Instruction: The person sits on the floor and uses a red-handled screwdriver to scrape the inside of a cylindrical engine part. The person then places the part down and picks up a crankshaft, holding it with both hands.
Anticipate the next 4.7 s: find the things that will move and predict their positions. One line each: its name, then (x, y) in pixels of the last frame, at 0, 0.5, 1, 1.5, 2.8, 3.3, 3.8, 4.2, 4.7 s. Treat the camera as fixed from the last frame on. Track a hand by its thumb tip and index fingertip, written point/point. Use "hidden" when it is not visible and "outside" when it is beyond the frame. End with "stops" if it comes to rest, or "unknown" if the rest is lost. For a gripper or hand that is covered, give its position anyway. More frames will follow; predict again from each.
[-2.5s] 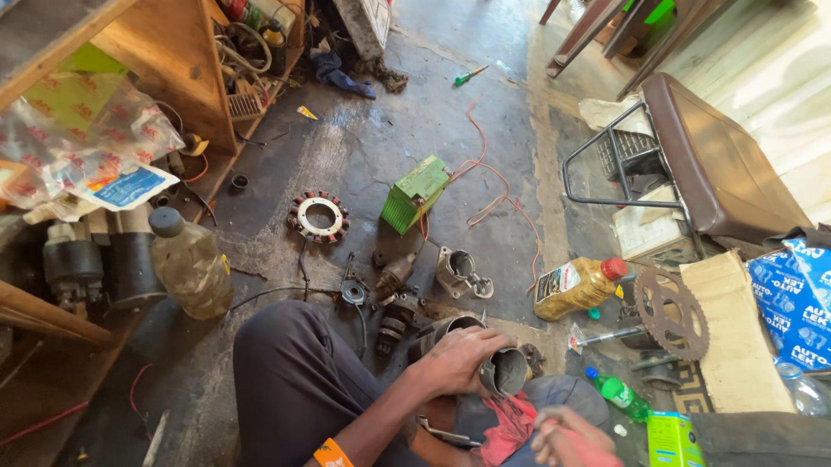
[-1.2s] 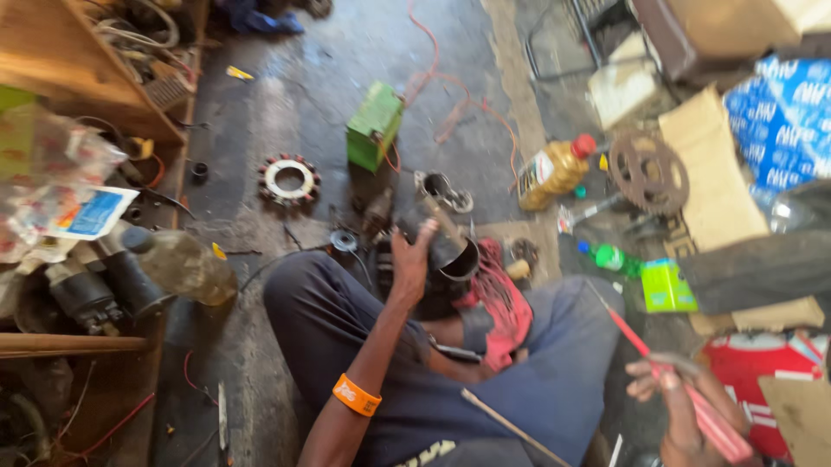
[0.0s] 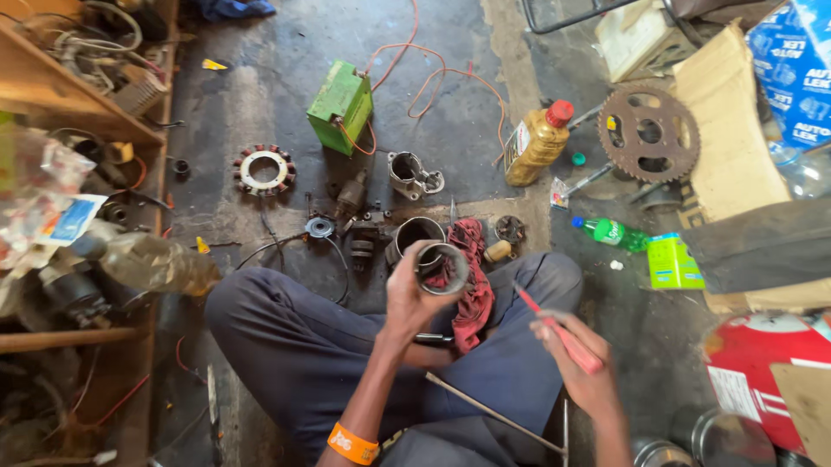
dark cylindrical metal sleeve: (441, 269) (423, 260) (400, 256) (431, 220) (298, 173) (291, 171) stops
red-handled screwdriver: (561, 333) (537, 352) (538, 347) (538, 341) (541, 258) (467, 240) stops
silver cast aluminium housing: (413, 175) (413, 175) (413, 175) (413, 175) (413, 175) (413, 175) (400, 188) (420, 185) (410, 243)
left hand: (465, 285)/(433, 242) (451, 311)/(416, 205) (393, 320)/(381, 213) (448, 266)/(402, 183) (324, 179)/(275, 163) (304, 159)/(266, 141) (338, 191)/(316, 155) (338, 189)/(322, 163) (359, 212)/(353, 204)
right hand: (543, 334)/(542, 318) (518, 329)/(527, 313) (493, 332)/(509, 312) (514, 323)/(524, 305) (529, 266)/(525, 252) (486, 222)/(478, 203) (405, 206)/(420, 177) (442, 209)/(452, 175) (440, 262)/(427, 235)

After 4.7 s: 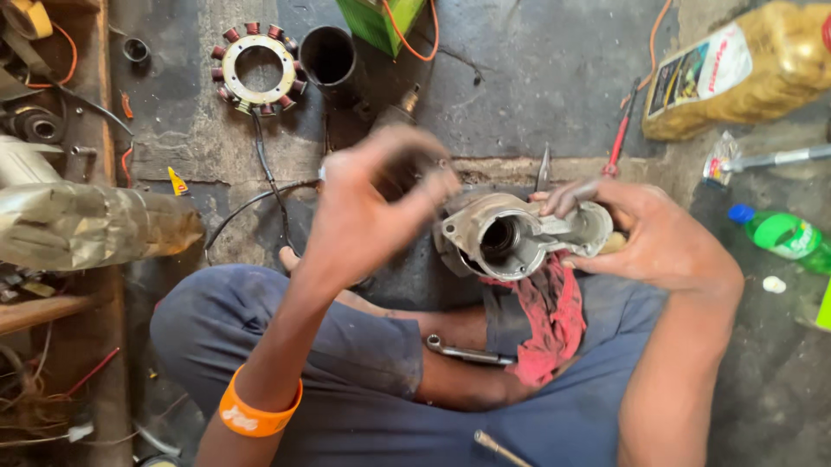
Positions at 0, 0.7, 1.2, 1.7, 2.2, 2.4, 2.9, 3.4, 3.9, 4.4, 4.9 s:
silver ring wrench: (469, 353) (426, 341) (507, 396) (479, 92) (504, 80) stops
dark metal crankshaft assembly: (398, 203) (398, 203) (398, 203) (398, 203) (398, 203) (398, 203) (398, 203) (398, 203) (398, 203) (398, 203) (426, 191)
left hand: (448, 185)/(438, 163) (473, 366)/(482, 343) (483, 420)/(498, 395) (505, 97)/(509, 91) (363, 110)/(356, 77) (339, 139)/(318, 104) (379, 150)/(370, 132) (377, 146)/(382, 137) (412, 218)/(408, 187) (414, 153)/(392, 126) (432, 191)/(401, 130)
right hand: (567, 269)/(555, 218) (607, 178)/(591, 134) (607, 149)/(593, 128) (592, 135)/(583, 121) (565, 158)/(563, 139) (567, 156)/(565, 138) (584, 144)/(579, 136) (635, 296)/(631, 283) (600, 293)/(597, 281) stops

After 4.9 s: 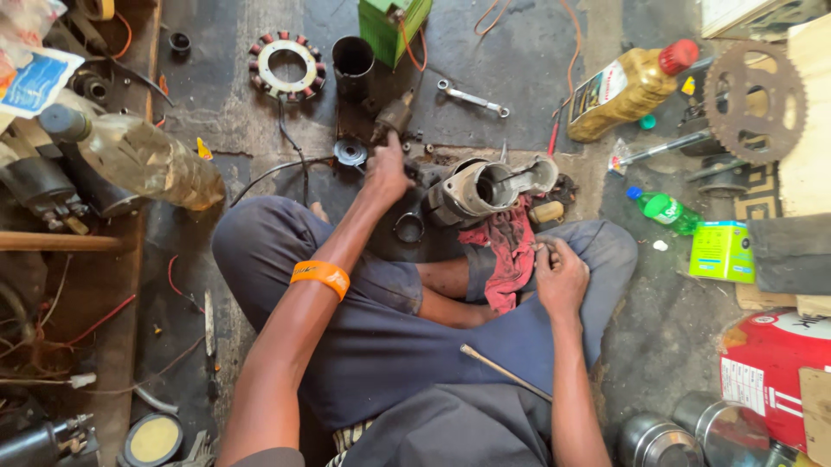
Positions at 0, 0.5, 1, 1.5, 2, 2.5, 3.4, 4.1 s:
dark metal crankshaft assembly: (413, 174) (400, 171) (477, 267) (497, 318) (521, 348) (518, 354) (510, 358) (525, 354)
left hand: (414, 183)/(392, 135) (410, 179)/(398, 151) (491, 289)/(458, 226) (491, 318)/(482, 264) (512, 359)/(510, 279) (510, 359)/(505, 298) (490, 342)/(493, 304) (518, 344)/(516, 303)
right hand: (541, 245)/(540, 240) (544, 247)/(540, 241) (472, 302)/(472, 287) (520, 362)/(494, 358) (527, 385)/(507, 381) (538, 382)/(509, 384) (518, 387)/(495, 384) (537, 388)/(509, 377)

